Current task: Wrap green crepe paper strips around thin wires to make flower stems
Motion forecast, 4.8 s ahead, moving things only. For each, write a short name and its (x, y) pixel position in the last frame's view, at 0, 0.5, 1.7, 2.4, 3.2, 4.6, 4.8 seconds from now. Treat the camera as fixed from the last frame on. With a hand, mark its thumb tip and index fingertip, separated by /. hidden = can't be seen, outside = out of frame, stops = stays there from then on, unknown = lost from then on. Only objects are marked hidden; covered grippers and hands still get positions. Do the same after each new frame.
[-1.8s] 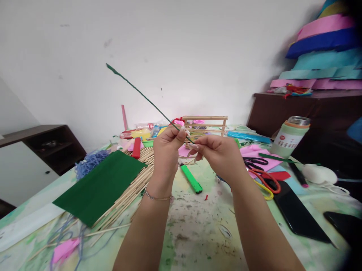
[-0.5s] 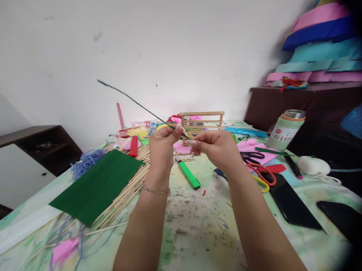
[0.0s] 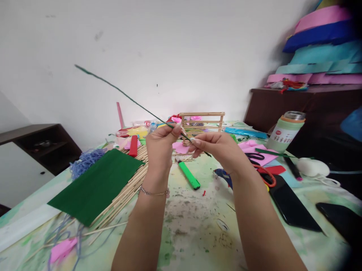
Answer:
green paper-wrapped wire stem: (145, 109) (139, 103) (126, 120) (135, 120) (130, 120) (138, 118) (124, 113)
left hand: (183, 125)/(181, 128) (184, 126)/(181, 131) (154, 117)/(151, 123) (175, 120)/(173, 126) (167, 121)/(166, 127) (171, 121)/(169, 130) (170, 121)/(168, 128)
right hand: (190, 145)/(191, 145) (185, 146)/(191, 152) (189, 143)/(187, 132) (196, 134)/(193, 134) (194, 137)/(192, 129) (192, 137)/(192, 146) (189, 131)/(190, 147)

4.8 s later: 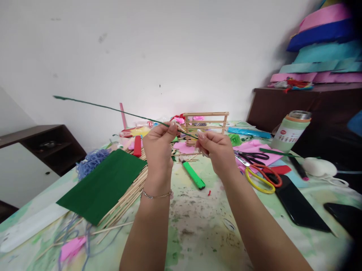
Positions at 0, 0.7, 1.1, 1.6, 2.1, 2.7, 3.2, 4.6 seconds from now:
green paper-wrapped wire stem: (134, 114) (132, 117) (133, 117) (134, 118) (147, 124) (148, 125) (146, 122) (145, 120)
left hand: (178, 122)/(176, 128) (172, 120)/(171, 127) (174, 121)/(175, 128) (176, 122)/(176, 128) (180, 125)/(177, 131) (182, 123)/(177, 130) (187, 127)/(182, 131) (186, 124)/(182, 131)
right hand: (196, 131)/(197, 148) (197, 137)/(195, 141) (200, 128)/(200, 142) (201, 132)/(199, 137) (201, 134)/(203, 144) (203, 134)/(202, 133) (198, 139)/(199, 132) (196, 138)/(196, 143)

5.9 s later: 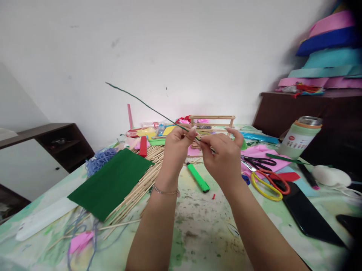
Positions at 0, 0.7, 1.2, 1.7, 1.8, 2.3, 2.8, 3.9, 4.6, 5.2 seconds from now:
green paper-wrapped wire stem: (157, 112) (164, 108) (157, 107) (173, 105) (173, 103) (170, 108) (162, 105) (187, 114) (170, 86) (171, 98)
left hand: (198, 127)/(194, 136) (195, 126)/(190, 136) (195, 126)/(192, 134) (195, 126)/(191, 138) (196, 126)/(191, 138) (194, 126)/(189, 137) (198, 128)/(195, 138) (202, 135)/(198, 138) (201, 125)/(196, 139) (202, 127)/(196, 140)
right hand: (201, 141)/(200, 146) (196, 143)/(198, 151) (198, 140)/(195, 142) (195, 145)/(195, 157) (196, 145)/(196, 158) (195, 144)/(193, 157) (203, 138)/(200, 141) (198, 146)/(202, 153) (197, 145)/(200, 154) (198, 146)/(204, 158)

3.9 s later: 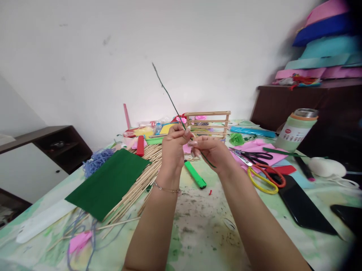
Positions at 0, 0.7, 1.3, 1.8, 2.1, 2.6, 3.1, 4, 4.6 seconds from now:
green paper-wrapped wire stem: (176, 111) (154, 83) (156, 95) (141, 91) (135, 89) (147, 103) (110, 91) (139, 104) (129, 106)
left hand: (194, 132)/(189, 135) (189, 122)/(186, 137) (190, 124)/(185, 138) (177, 117)/(180, 123) (181, 120)/(180, 130) (179, 119)/(176, 130) (191, 128)/(190, 134) (185, 126)/(182, 131) (184, 121)/(182, 129)
right hand: (189, 143)/(194, 150) (187, 142)/(190, 151) (187, 143)/(194, 155) (187, 140)/(191, 145) (186, 142)/(187, 146) (187, 141)/(186, 150) (192, 139)/(190, 140) (195, 133)/(194, 144) (192, 138)/(194, 146)

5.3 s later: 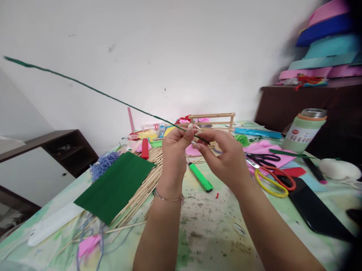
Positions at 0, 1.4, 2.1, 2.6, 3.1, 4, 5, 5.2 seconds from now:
green paper-wrapped wire stem: (113, 98) (130, 104) (140, 131) (146, 124) (150, 120) (167, 133) (134, 120) (142, 128)
left hand: (195, 125)/(195, 132) (192, 124)/(193, 132) (197, 126)/(194, 130) (202, 128)/(200, 134) (203, 128)/(201, 136) (201, 125)/(197, 136) (207, 128)/(205, 136) (206, 126)/(203, 134)
right hand: (197, 143)/(196, 139) (202, 135)/(202, 152) (214, 132)/(210, 133) (214, 132)/(215, 142) (210, 137)/(212, 149) (211, 139)/(210, 132) (216, 137)/(212, 138) (217, 137)/(211, 139)

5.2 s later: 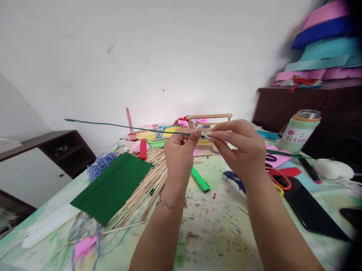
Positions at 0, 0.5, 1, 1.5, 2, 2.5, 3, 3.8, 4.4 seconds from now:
green paper-wrapped wire stem: (138, 129) (144, 131) (145, 126) (155, 129) (157, 129) (156, 133) (166, 126) (151, 122) (160, 125)
left hand: (201, 126)/(198, 134) (195, 124)/(195, 133) (205, 128)/(202, 136) (200, 124)/(198, 135) (206, 127)/(201, 137) (189, 123)/(188, 132) (192, 129)/(193, 136) (182, 126)/(184, 136) (183, 127)/(184, 137)
right hand: (212, 138)/(206, 140) (228, 129)/(220, 139) (208, 143)/(206, 145) (212, 139)/(206, 140) (207, 144)/(208, 138) (214, 138)/(213, 142) (210, 142)/(208, 136) (203, 139)/(200, 139) (210, 137)/(209, 147)

